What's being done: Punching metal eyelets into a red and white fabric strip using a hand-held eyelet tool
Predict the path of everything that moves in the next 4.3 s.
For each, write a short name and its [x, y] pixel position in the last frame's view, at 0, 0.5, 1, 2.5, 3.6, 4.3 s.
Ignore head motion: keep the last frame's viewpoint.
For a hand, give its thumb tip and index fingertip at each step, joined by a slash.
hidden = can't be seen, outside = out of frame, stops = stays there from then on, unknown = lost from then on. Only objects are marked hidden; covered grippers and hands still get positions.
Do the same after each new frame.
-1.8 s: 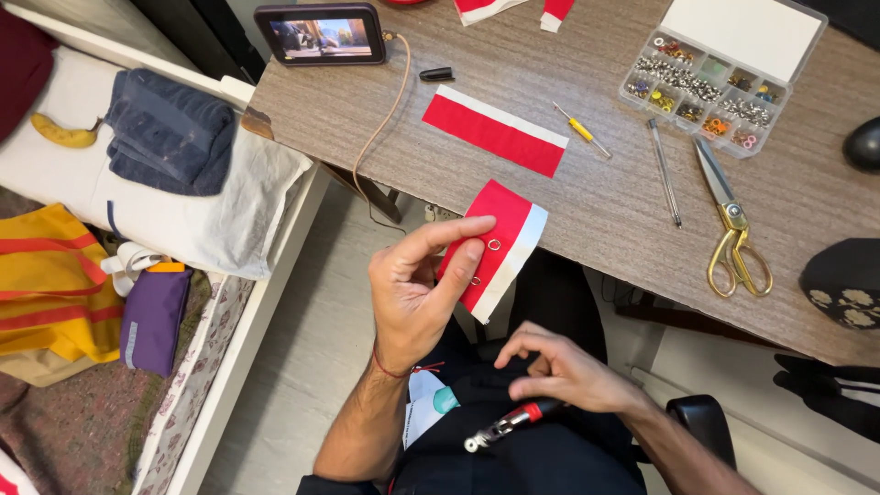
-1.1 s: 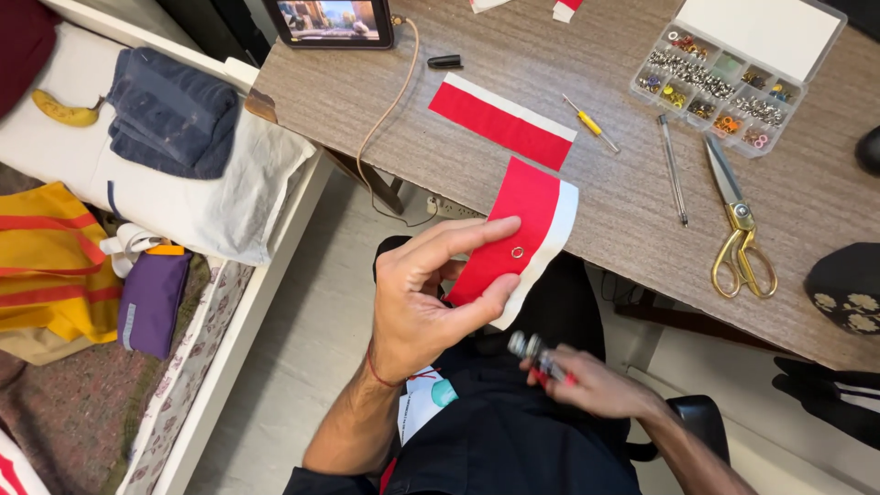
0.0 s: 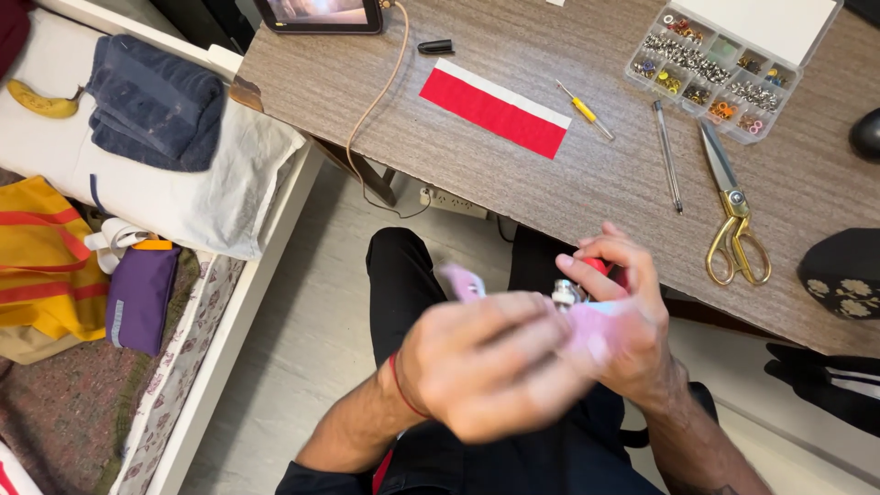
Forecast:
red and white fabric strip with eyelets: [584, 330] [612, 391] [609, 396] [570, 298] [542, 279] [565, 253]
red and black handled eyelet pliers: [583, 281] [596, 311] [591, 314] [576, 326] [526, 320] [547, 313]
left hand: [560, 373]/[589, 346] [577, 418]/[587, 421] [547, 399]/[565, 392] [515, 292]/[546, 291] [561, 390]/[565, 314] [503, 229]/[562, 226]
right hand: [555, 308]/[565, 261] [574, 287]/[585, 283] [565, 291]/[578, 282] [545, 343]/[549, 317] [517, 321]/[523, 333] [565, 294]/[520, 330]

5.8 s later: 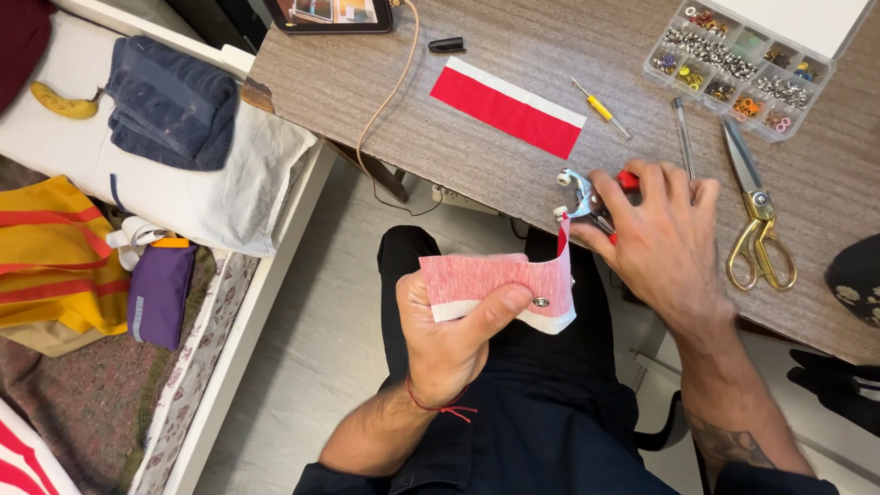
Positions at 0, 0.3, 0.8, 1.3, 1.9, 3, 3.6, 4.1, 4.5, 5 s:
red and white fabric strip with eyelets: [516, 285] [523, 292] [517, 305] [517, 305] [517, 298] [544, 328] [545, 320] [554, 321] [524, 321] [525, 301]
left hand: [523, 291]/[516, 266] [540, 301]/[520, 282] [545, 314]/[520, 269] [539, 313]/[518, 271] [537, 300]/[522, 253] [479, 323]/[443, 288] [497, 330]/[470, 296] [491, 330]/[457, 291] [491, 325]/[447, 287] [503, 313]/[468, 271]
right hand: [565, 232]/[601, 177] [561, 225]/[590, 169] [565, 303]/[553, 312] [549, 335]/[549, 325] [559, 332]/[561, 329] [636, 362]/[655, 350] [641, 344]/[657, 327] [641, 320]/[646, 308] [628, 316]/[632, 295] [605, 295]/[601, 292]

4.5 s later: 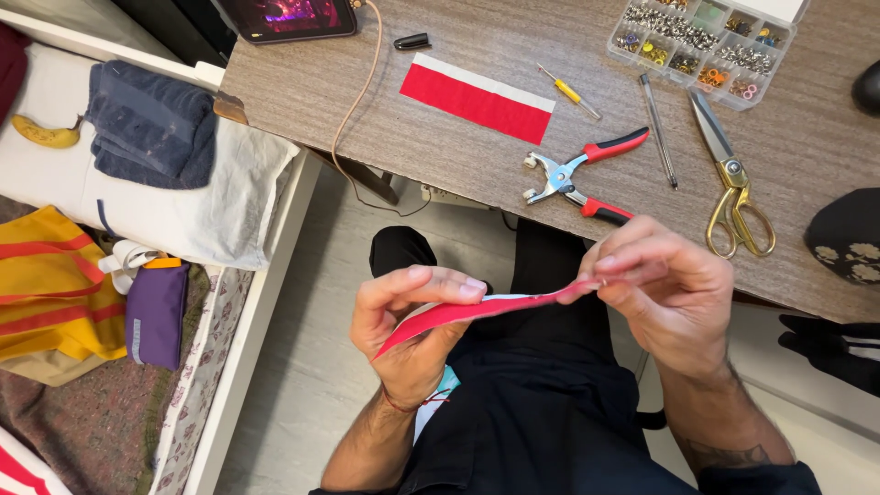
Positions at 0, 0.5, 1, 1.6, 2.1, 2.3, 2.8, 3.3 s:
red and white fabric strip with eyelets: [502, 304] [505, 286] [484, 280] [491, 268] [495, 244] [505, 245] stops
left hand: [469, 311]/[421, 277] [485, 300]/[447, 261] [481, 291]/[461, 274] [487, 283]/[456, 248] [498, 277]/[444, 212] [505, 283]/[458, 218] [507, 292]/[456, 220] [514, 285]/[465, 216]
right hand: [603, 290]/[606, 270] [583, 273]/[580, 271] [565, 279]/[559, 281] [505, 327]/[504, 325] [505, 319]/[507, 277] [521, 276]/[521, 275] [517, 280]/[525, 282] [514, 271]/[522, 276]

